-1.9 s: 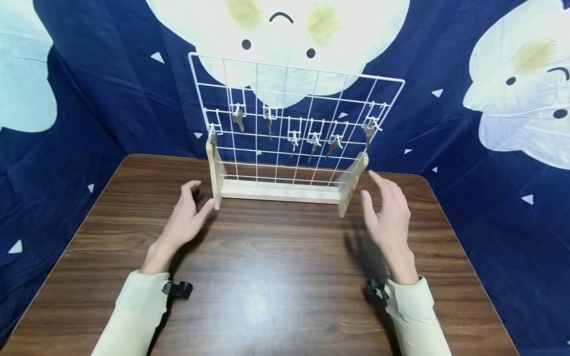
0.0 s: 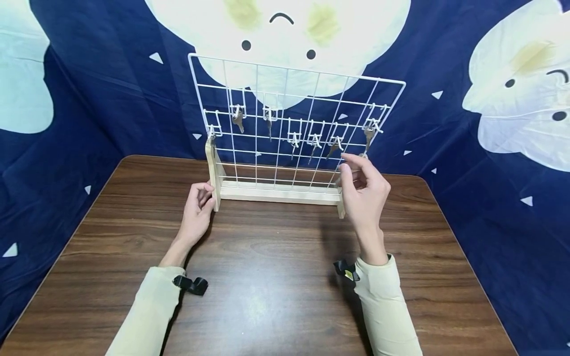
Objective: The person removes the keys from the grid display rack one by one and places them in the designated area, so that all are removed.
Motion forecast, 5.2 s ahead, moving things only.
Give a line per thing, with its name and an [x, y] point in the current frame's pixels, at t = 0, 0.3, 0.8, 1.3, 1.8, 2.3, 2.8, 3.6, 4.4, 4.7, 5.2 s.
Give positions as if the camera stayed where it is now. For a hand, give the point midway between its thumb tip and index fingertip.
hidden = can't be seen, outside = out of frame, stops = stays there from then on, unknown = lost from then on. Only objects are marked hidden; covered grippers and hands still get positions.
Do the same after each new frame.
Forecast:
right hand: [336, 159] [318, 159] [285, 163] [254, 169] [234, 159] [218, 148] [211, 140] [201, 136] stops

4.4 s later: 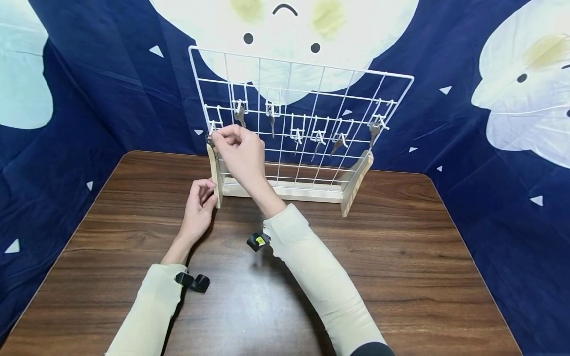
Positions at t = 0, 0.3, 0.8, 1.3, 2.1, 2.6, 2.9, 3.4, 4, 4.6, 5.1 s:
silver key with ring: [210, 141] [210, 142] [210, 144] [208, 156] [222, 189] [227, 200] [229, 206] [229, 215] [229, 219] stops
right hand: [204, 135] [205, 136] [204, 137] [204, 147] [217, 176] [223, 190] [223, 195] [224, 206] [224, 212] stops

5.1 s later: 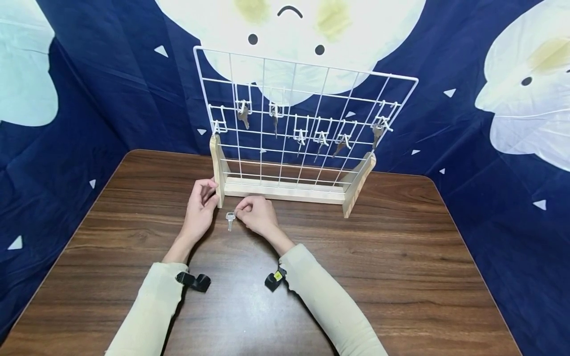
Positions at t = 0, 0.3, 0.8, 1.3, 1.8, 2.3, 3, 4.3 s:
right hand: [227, 212] [227, 212] [226, 208] [226, 193] [226, 174] [226, 152] [239, 129] [232, 122]

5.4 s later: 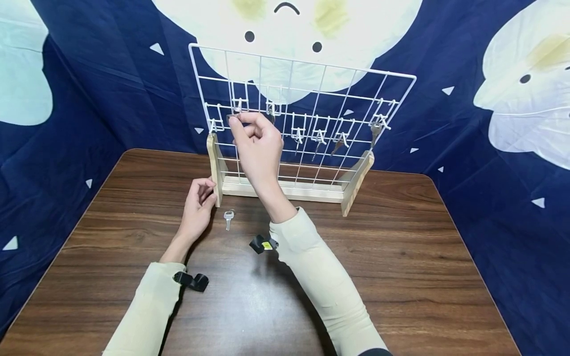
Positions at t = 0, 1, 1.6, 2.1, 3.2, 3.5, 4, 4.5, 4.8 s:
silver key with ring: [233, 119] [231, 119] [229, 142] [235, 166] [237, 193] [237, 201] [240, 204] [243, 207] [243, 208]
right hand: [224, 117] [222, 117] [221, 140] [226, 158] [234, 184] [234, 192] [236, 196] [239, 200] [240, 202]

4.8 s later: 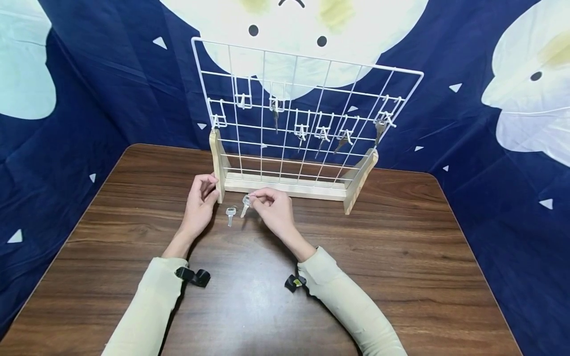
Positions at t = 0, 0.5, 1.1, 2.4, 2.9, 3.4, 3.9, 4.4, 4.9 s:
silver key with ring: [245, 205] [246, 212] [245, 214] stops
right hand: [242, 199] [241, 205] [240, 208] [238, 209] [236, 209] [234, 213] [235, 212] [237, 211] [238, 208]

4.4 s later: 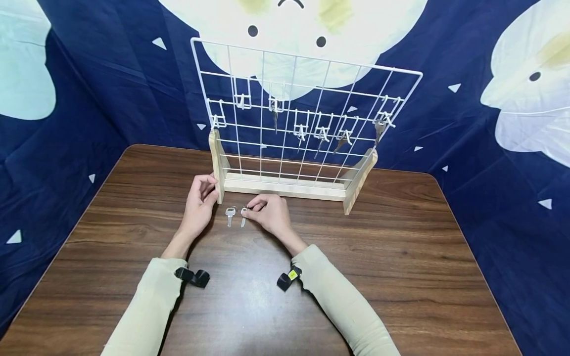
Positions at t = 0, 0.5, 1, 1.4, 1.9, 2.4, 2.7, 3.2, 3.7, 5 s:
right hand: [236, 211] [237, 208] [237, 197] [236, 190] [240, 181] [250, 166] [256, 156] [265, 146] [268, 133] [257, 121]

